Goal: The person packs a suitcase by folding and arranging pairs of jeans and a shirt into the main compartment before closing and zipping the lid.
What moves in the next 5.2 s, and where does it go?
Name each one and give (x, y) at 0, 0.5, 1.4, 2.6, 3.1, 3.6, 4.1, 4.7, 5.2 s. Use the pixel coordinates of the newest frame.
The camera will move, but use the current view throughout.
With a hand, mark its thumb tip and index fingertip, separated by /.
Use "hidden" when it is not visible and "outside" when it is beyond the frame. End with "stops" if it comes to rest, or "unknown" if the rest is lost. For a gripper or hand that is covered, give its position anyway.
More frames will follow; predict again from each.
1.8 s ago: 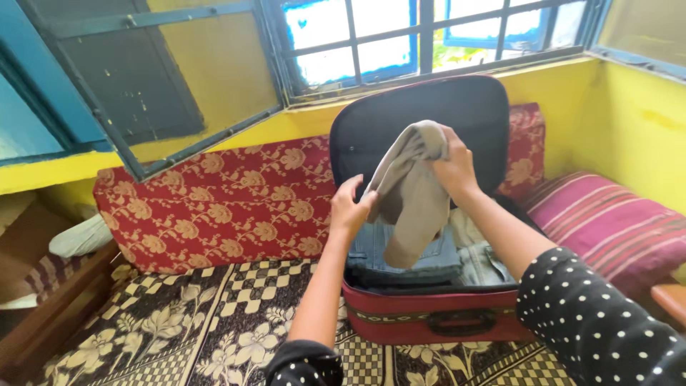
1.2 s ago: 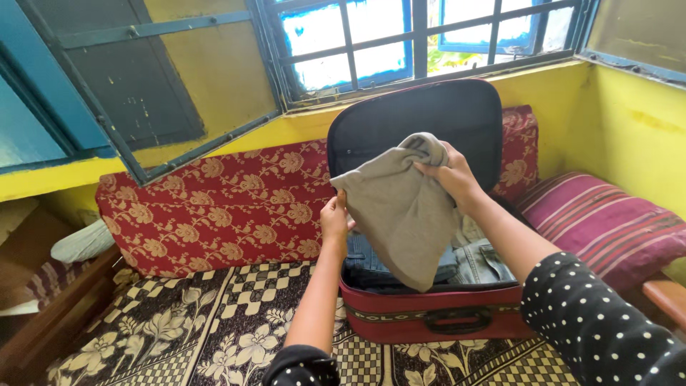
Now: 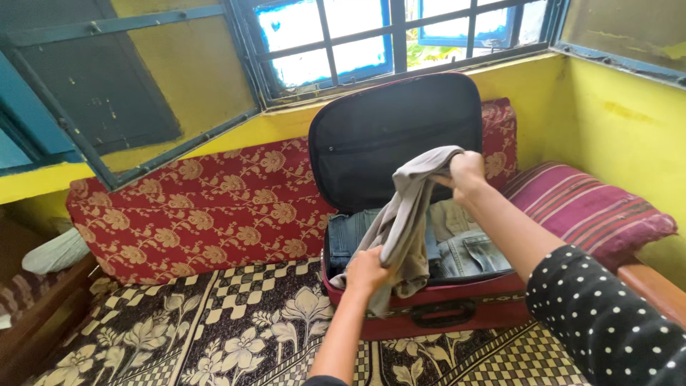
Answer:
grey long-sleeved shirt: (402, 227) (401, 243) (423, 194) (416, 233) (405, 179) (392, 172) (412, 235) (393, 172) (414, 239)
left hand: (393, 269)/(385, 252) (398, 193)/(398, 182) (307, 176)/(312, 167) (347, 240)/(339, 223) (312, 190)/(312, 192) (264, 170)/(263, 173) (288, 290)/(285, 285) (251, 148)/(253, 139) (287, 283)/(275, 273)
right hand: (452, 155)/(438, 153) (401, 225)/(395, 189) (482, 108)/(495, 109) (474, 225)/(473, 216) (511, 150)/(501, 150) (537, 113)/(533, 118) (544, 259)/(531, 258) (540, 127)/(541, 127) (540, 276)/(542, 271)

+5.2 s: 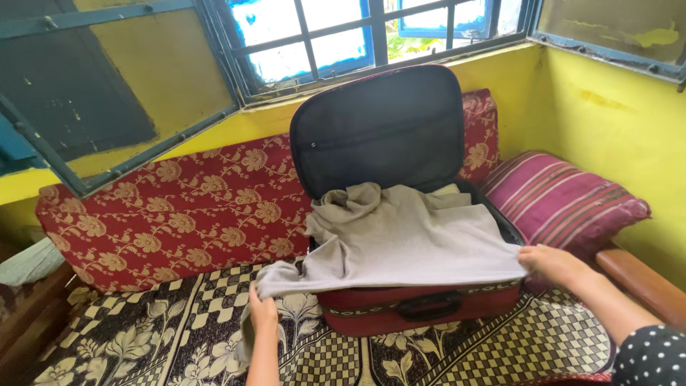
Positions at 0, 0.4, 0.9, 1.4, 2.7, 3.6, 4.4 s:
grey long-sleeved shirt: (399, 241) (397, 240) (395, 236) (398, 237) (407, 249) (410, 251) (400, 246)
left hand: (267, 294)/(254, 283) (255, 289)/(218, 277) (268, 229)/(231, 218) (312, 268)/(297, 259) (297, 287)/(295, 290) (359, 271)/(364, 268) (306, 293)/(310, 305)
right hand: (528, 274)/(530, 269) (532, 280)/(518, 264) (516, 268)/(517, 261) (505, 267)/(504, 256) (526, 251)/(531, 249) (520, 249)/(525, 240) (512, 246)/(517, 253)

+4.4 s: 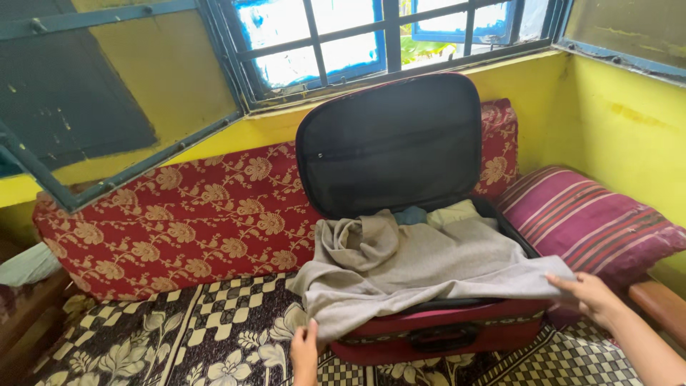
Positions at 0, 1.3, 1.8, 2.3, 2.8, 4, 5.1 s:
grey long-sleeved shirt: (416, 270) (435, 285) (434, 276) (438, 273) (438, 281) (428, 280) (431, 283)
left hand: (313, 318)/(317, 330) (293, 288)/(302, 300) (269, 259)/(276, 260) (354, 245)/(350, 231) (345, 298)/(348, 283) (317, 310)/(311, 300) (399, 232)/(369, 217)
right hand: (541, 275)/(545, 281) (353, 331)/(342, 305) (356, 343)/(343, 314) (358, 249)/(373, 221) (401, 246)/(405, 244) (479, 227)/(476, 210) (491, 250)/(469, 226)

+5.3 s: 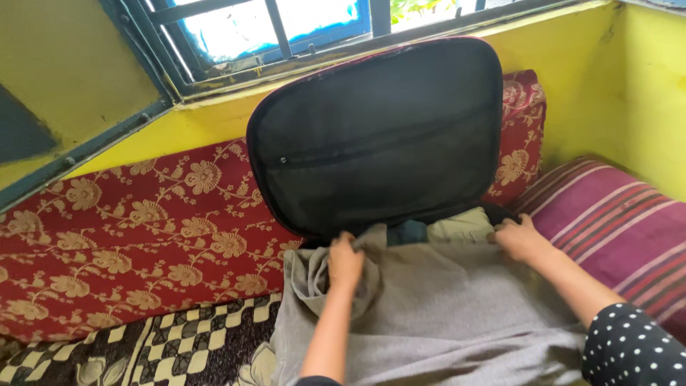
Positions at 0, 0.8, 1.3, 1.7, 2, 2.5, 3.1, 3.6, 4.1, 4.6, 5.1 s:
grey long-sleeved shirt: (429, 316) (407, 346) (410, 340) (416, 343) (415, 325) (415, 342) (416, 353) (423, 329) (424, 325) (411, 337) (372, 348)
left hand: (357, 251)/(349, 239) (63, 271)/(61, 256) (255, 310)/(237, 318) (302, 307)/(286, 297) (274, 299)/(268, 299) (278, 297)/(264, 288) (290, 283)/(302, 294) (306, 312)/(293, 300) (352, 339)/(336, 316) outside/(483, 318) outside/(492, 338)
right hand: (505, 258)/(493, 241) (579, 267)/(574, 252) (582, 302)/(585, 290) (543, 287)/(562, 282) (561, 267)/(584, 275) (478, 255)/(511, 240) (354, 280)/(353, 266) (522, 260)/(525, 256) (544, 298)/(584, 304) (544, 289)/(563, 266) (433, 303)/(438, 277)

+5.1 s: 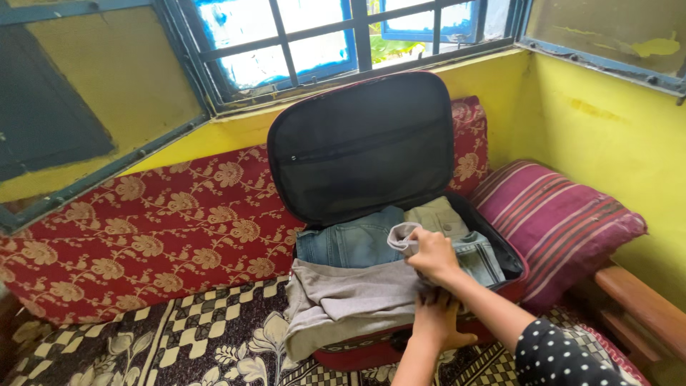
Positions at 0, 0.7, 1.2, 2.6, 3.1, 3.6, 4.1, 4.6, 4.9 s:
grey long-sleeved shirt: (364, 298) (365, 300) (362, 304) (340, 288) (332, 293) (332, 264) (415, 183) (414, 252) (366, 271)
left hand: (471, 341)/(454, 288) (448, 300)/(445, 304) (437, 247)/(430, 242) (274, 257)/(316, 265) (300, 297)/(286, 298) (300, 279)/(307, 283) (391, 189)/(392, 187) (397, 245)/(396, 244) (344, 270)/(342, 262)
right hand: (408, 257)/(412, 240) (437, 309)/(416, 291) (434, 325)/(425, 323) (306, 291)/(297, 263) (352, 276)/(378, 270) (344, 259)/(342, 259) (432, 207)/(411, 177) (451, 274)/(419, 254) (405, 307)/(372, 283)

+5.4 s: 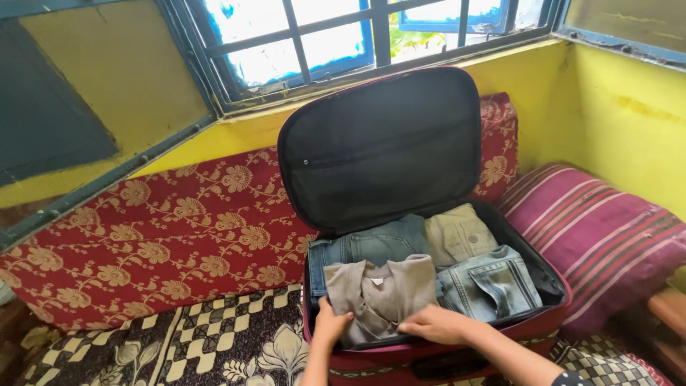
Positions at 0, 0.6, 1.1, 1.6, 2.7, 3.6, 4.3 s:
left hand: (354, 314)/(341, 294) (367, 356)/(380, 291) (365, 321)/(370, 285) (437, 322)/(419, 274) (422, 313)/(415, 267) (355, 131)/(347, 89) (333, 115)/(339, 114)
right hand: (405, 330)/(403, 328) (420, 343)/(403, 273) (427, 330)/(404, 271) (475, 320)/(464, 263) (483, 293)/(467, 254) (405, 135)/(401, 92) (404, 118)/(396, 86)

